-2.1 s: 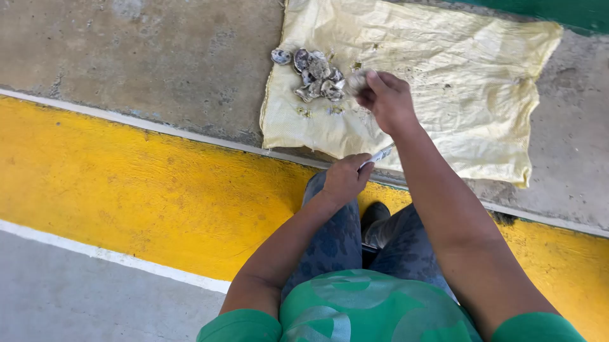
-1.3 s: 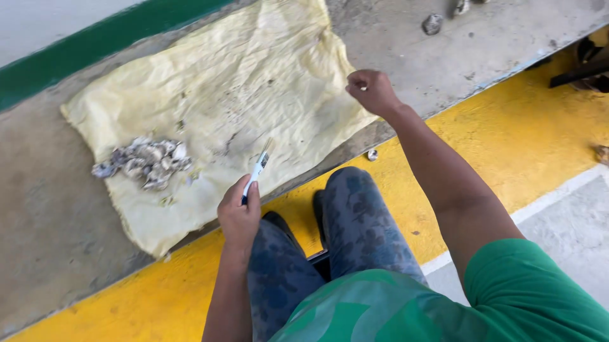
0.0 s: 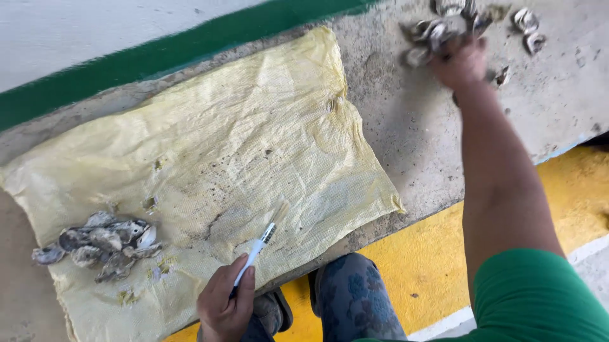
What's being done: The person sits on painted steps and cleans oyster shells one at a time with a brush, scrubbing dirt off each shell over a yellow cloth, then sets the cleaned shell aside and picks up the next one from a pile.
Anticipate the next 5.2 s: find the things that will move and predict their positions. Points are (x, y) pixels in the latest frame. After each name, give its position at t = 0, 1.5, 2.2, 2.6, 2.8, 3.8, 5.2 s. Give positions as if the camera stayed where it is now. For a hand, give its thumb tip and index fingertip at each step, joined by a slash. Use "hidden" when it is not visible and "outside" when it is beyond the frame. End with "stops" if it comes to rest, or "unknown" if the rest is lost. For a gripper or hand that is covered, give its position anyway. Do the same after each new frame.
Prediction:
white-handled brush: (261, 243) (261, 265) (288, 270) (289, 261) (249, 259) (273, 255) (255, 233)
grey oyster shell: hidden (395, 80) (297, 201) (303, 196) (295, 196) (293, 193) (300, 195)
handful of oyster shells: (433, 36) (393, 134) stops
left hand: (250, 267)/(244, 255) (253, 291)/(245, 278) (280, 294)/(273, 282) (272, 280)/(266, 267) (255, 278)/(245, 267) (268, 276)/(260, 263) (262, 245)/(256, 238)
right hand: (430, 61)/(443, 44) (397, 92)/(400, 80) (315, 214)/(307, 189) (317, 210)/(314, 185) (309, 209)/(305, 187) (308, 209)/(303, 189) (316, 201)/(311, 190)

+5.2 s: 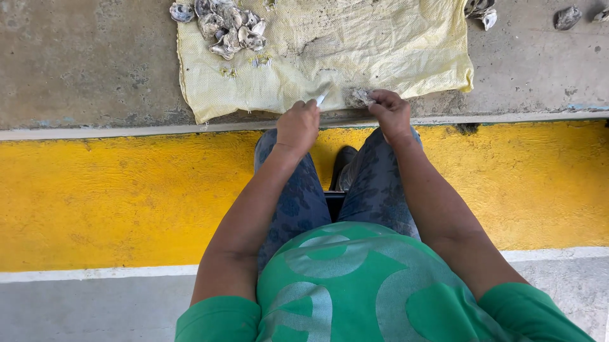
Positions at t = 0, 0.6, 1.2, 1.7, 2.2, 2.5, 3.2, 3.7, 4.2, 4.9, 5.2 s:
white-handled brush: (321, 99) (333, 110) (339, 100) (324, 96) (342, 97) (346, 98) (352, 101) (323, 95) (344, 105) (348, 111) (352, 109)
left hand: (322, 110)/(318, 106) (328, 117)/(325, 112) (332, 109)/(330, 105) (325, 106)/(320, 103) (336, 109)/(331, 105) (340, 109)/(336, 103) (343, 110)/(338, 105) (324, 106)/(319, 106) (335, 110)/(330, 107) (337, 117)/(332, 113) (340, 121)/(335, 116)

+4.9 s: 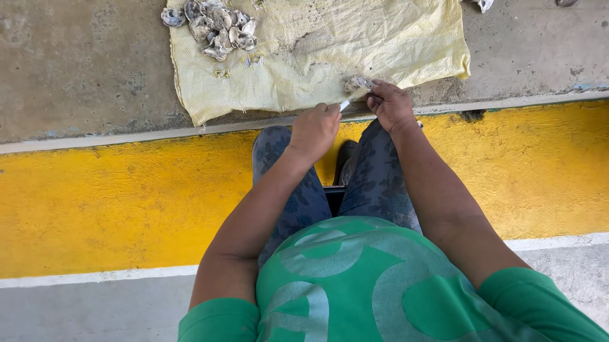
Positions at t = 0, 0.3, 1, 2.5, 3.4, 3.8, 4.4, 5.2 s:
white-handled brush: (345, 104) (350, 102) (346, 102) (324, 98) (332, 99) (338, 101) (324, 95) (344, 100)
grey oyster shell: (359, 84) (359, 84) (358, 87) (356, 91) (345, 91) (351, 86) (351, 93) (351, 87)
left hand: (335, 111)/(330, 107) (338, 114)/(333, 110) (335, 106)/(331, 102) (322, 106)/(318, 102) (327, 110)/(321, 108) (333, 114)/(328, 110) (319, 114)/(319, 102) (332, 116)/(331, 110)
right hand: (376, 87)/(372, 80) (377, 87)/(372, 82) (377, 88)/(372, 82) (366, 99)/(366, 89) (357, 102)/(357, 86) (353, 103)/(365, 74) stops

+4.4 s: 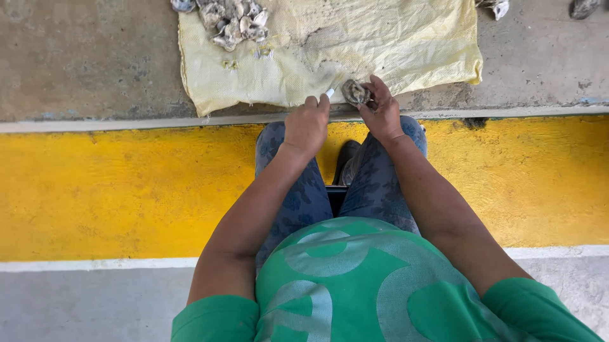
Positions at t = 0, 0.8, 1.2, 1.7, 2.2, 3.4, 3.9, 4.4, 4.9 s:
white-handled brush: (330, 92) (350, 98) (345, 100) (341, 95) (347, 98) (325, 71) (300, 73) (355, 74) (352, 78)
grey oyster shell: (356, 92) (356, 86) (359, 90) (362, 86) (360, 86) (357, 77) (374, 63) stops
left hand: (323, 111)/(324, 99) (337, 114)/(335, 108) (331, 114)/(333, 103) (337, 106)/(331, 103) (337, 106)/(334, 104) (321, 86)/(318, 78) (300, 85)/(295, 77) (343, 88)/(346, 77) (346, 95)/(345, 88)
right hand: (360, 102)/(374, 71) (360, 102)/(374, 74) (362, 103)/(376, 74) (367, 96)/(379, 70) (366, 98)/(371, 79) (365, 89)/(372, 72) (380, 75)/(391, 56) (379, 48)/(378, 43) (385, 46)/(385, 42)

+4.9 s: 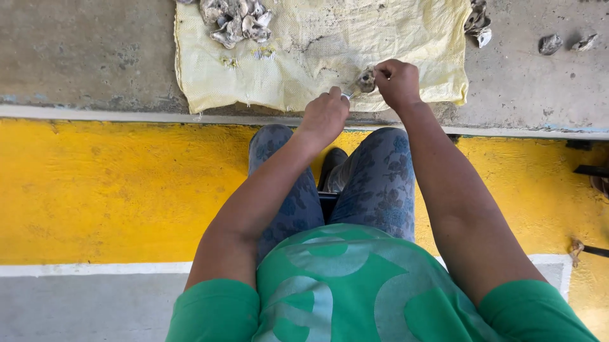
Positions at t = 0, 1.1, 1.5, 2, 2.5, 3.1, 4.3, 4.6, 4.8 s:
white-handled brush: (346, 96) (329, 84) (320, 14) (326, 95) (344, 98) (316, 88) (325, 100) (328, 99) (343, 93)
grey oyster shell: (366, 81) (390, 67) (417, 16) (359, 85) (354, 84) (351, 91) (350, 95) (355, 94) (357, 94)
yellow woven cloth: (323, 24) (324, 30) (333, 6) (329, 30) stops
left hand: (340, 112)/(338, 105) (314, 110)/(312, 109) (325, 52)/(314, 60) (316, 112)/(316, 98) (331, 110)/(334, 106) (312, 98)/(310, 92) (320, 110)/(319, 102) (320, 111)/(321, 100) (333, 110)/(332, 97)
right hand: (376, 70)/(376, 66) (405, 60)/(408, 58) (447, 13)/(450, 10) (371, 90)/(375, 78) (367, 92)/(369, 83) (365, 99)/(367, 92) (357, 105)/(364, 91) stops

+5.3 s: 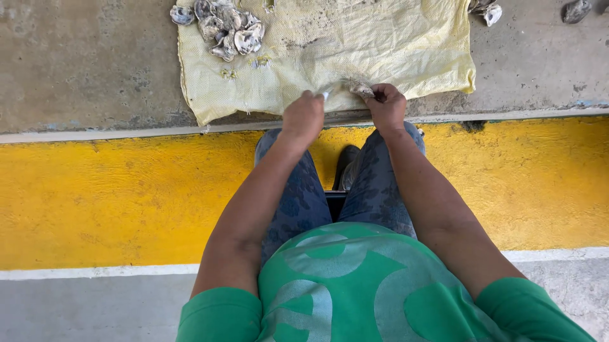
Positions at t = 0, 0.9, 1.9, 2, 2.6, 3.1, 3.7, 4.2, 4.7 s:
white-handled brush: (326, 95) (355, 96) (337, 89) (340, 96) (322, 94) (352, 98) (330, 90) (332, 90) (338, 93)
left hand: (321, 104)/(319, 102) (341, 116)/(345, 102) (331, 104)/(329, 93) (335, 108)/(331, 100) (314, 110)/(316, 98) (333, 113)/(337, 99) (325, 106)/(321, 94) (325, 106)/(324, 95) (334, 104)/(329, 104)
right hand: (366, 97)/(371, 90) (363, 97)/(371, 92) (364, 99)/(369, 91) (365, 98)/(370, 89) (378, 86)/(377, 83) (377, 86)/(375, 84) (379, 83)/(376, 84) (377, 83)/(376, 84) (375, 84)/(374, 83)

